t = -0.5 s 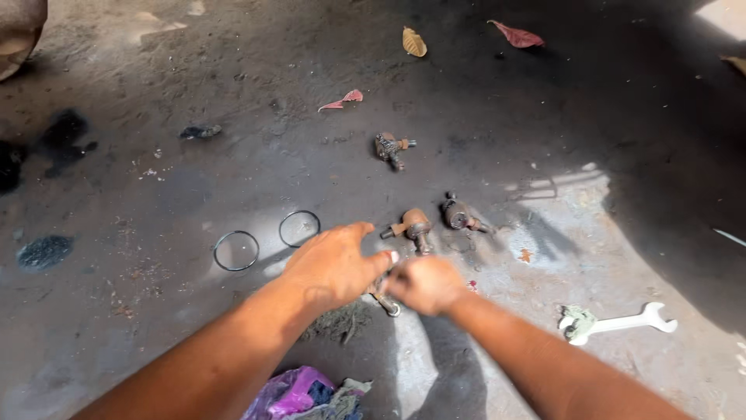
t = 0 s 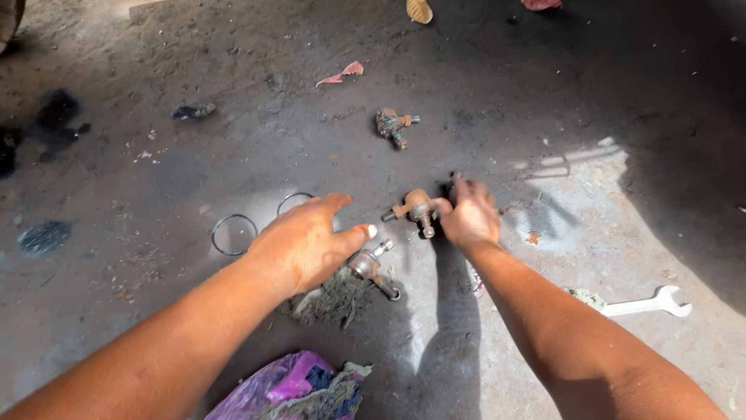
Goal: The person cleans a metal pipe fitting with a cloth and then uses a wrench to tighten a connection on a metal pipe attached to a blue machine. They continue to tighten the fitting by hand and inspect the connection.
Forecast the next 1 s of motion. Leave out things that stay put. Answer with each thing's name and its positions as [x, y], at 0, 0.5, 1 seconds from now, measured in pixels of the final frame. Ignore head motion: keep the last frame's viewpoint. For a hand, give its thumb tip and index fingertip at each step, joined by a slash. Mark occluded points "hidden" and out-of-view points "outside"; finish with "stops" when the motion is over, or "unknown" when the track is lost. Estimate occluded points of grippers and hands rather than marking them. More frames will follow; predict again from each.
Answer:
dark metal ball joint fitting: [455, 192] [449, 193] [454, 213]
left hand: [368, 233]/[341, 200] [318, 320]/[299, 278] [320, 365]/[314, 316]
right hand: [435, 197]/[457, 172] [448, 215]/[462, 180] [443, 210]/[460, 194]

